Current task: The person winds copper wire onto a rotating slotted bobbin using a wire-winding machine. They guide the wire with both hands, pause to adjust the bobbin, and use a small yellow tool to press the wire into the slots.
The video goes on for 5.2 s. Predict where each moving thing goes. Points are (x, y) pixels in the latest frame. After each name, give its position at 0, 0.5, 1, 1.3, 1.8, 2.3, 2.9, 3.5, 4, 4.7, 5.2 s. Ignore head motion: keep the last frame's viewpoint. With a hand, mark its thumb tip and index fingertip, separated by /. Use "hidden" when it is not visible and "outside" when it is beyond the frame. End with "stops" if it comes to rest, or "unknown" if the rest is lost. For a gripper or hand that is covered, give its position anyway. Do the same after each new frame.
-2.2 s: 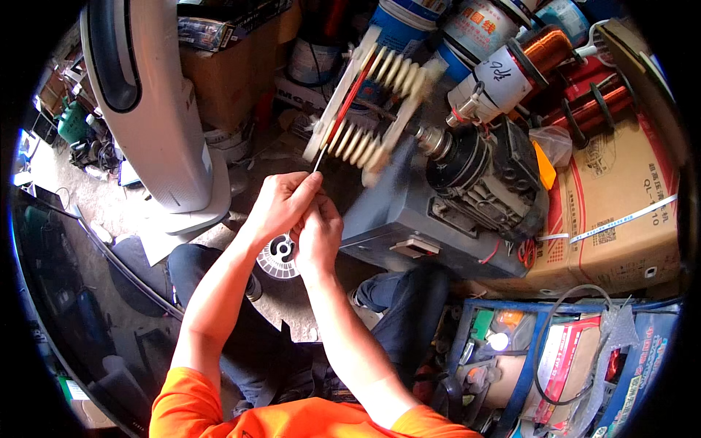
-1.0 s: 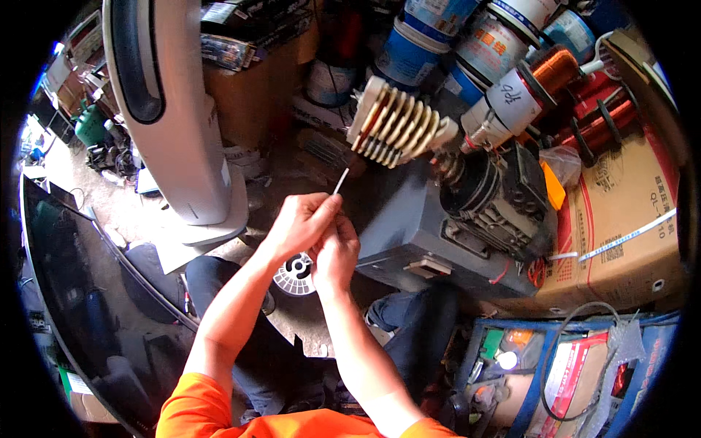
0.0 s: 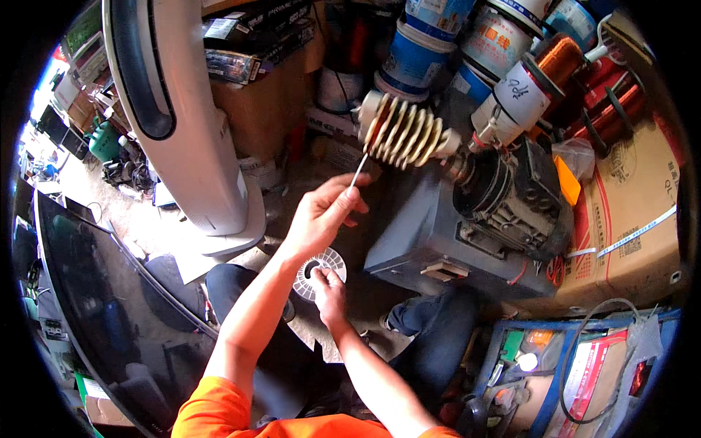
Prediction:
cream slotted winding bobbin: (403, 132) (403, 132) (403, 132) (403, 132) (390, 145) (401, 138) (406, 137) (401, 135) (406, 131) (392, 147) (397, 135)
thin white wire sleeve: (358, 171) (350, 175) (353, 185) (358, 181) (368, 173) (379, 164) (386, 166) hidden hidden hidden hidden
thin white wire sleeve: hidden hidden hidden hidden hidden (334, 248) (334, 248) (334, 248) (334, 248) (332, 270) (330, 258)
thin copper wire: (367, 151) (353, 160) (356, 179) (356, 184) (360, 186) (381, 169) (388, 172) (365, 188) (367, 188) (362, 193) (364, 194)
left hand: (352, 191)/(365, 179) (346, 185)/(356, 194) (352, 191)/(360, 204) (354, 193)/(357, 206) (355, 187)/(337, 199) (370, 150)/(362, 123) (380, 144)/(367, 117) (397, 76)/(394, 62) (354, 132)/(359, 154) (356, 114)/(382, 100) (351, 160)/(356, 169)
right hand: (314, 271)/(310, 272) (308, 290)/(308, 286) (347, 215)/(340, 213) (356, 211)/(351, 210) (362, 205)/(357, 207) (385, 175)/(378, 181) (392, 179)/(385, 184) (365, 194)/(359, 200) (363, 196)/(357, 202) (358, 204)/(353, 208) (363, 200)/(359, 206)

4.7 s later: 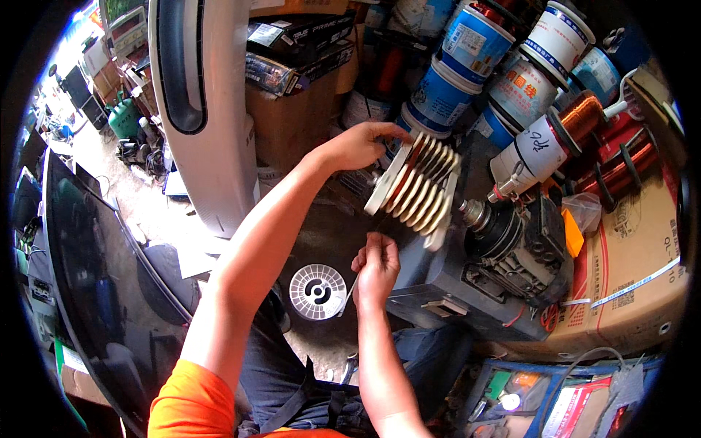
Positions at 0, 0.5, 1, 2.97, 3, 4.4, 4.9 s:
thin white wire sleeve: (349, 296) (350, 285) (351, 281) (381, 228) stops
thin copper wire: (381, 224) (383, 225) (386, 225) (388, 221) (390, 220) (396, 212) (396, 207)
left hand: (388, 148)/(414, 138) (377, 191)/(378, 200) (369, 190)/(377, 205) (384, 236)/(385, 239) (384, 235)/(385, 238) (376, 241)/(379, 248) (374, 242)/(375, 250)
right hand: (375, 234)/(370, 237) (381, 231)/(376, 236) (384, 233)/(377, 236) (388, 241)/(385, 226) (385, 244)/(384, 229) (373, 250)/(368, 249) (370, 252)/(365, 252)

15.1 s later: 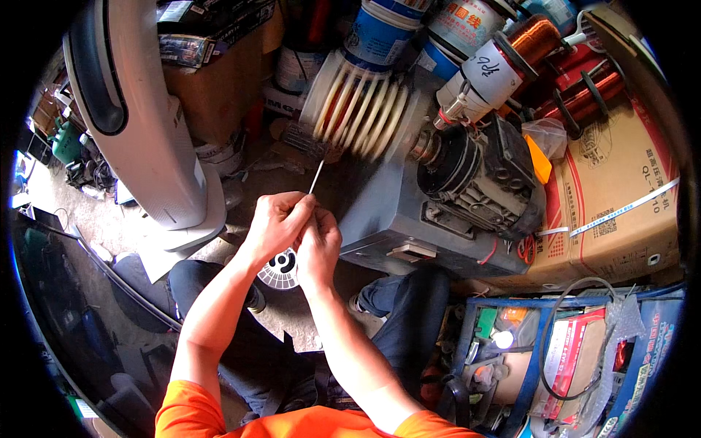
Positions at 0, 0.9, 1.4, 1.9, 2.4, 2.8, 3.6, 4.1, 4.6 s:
cream slotted winding bobbin: (359, 107) (359, 107) (359, 107) (344, 119) (343, 118) (363, 102) (362, 106) (345, 121) (357, 106)
thin white wire sleeve: (317, 177) (321, 181) (326, 174) (325, 172) (344, 160) hidden hidden hidden hidden
thin copper wire: (325, 155) (328, 162) (331, 169) (328, 167) (344, 165) (329, 165) (333, 175) (325, 184) (331, 175)
left hand: (310, 197)/(312, 207) (314, 202)/(315, 209) (327, 187)/(332, 189) (320, 183)/(324, 182) (317, 147)/(303, 144) (351, 65)/(330, 57) (301, 120)/(312, 145) (307, 182)/(311, 172) (322, 194)/(333, 195)
right hand: (308, 211)/(300, 210) (315, 213)/(309, 212) (303, 231)/(304, 232) (320, 199)/(315, 196) (342, 174)/(339, 175) (331, 176)/(327, 182) (330, 185)/(322, 187) (325, 195)/(319, 197) (324, 200)/(316, 197)

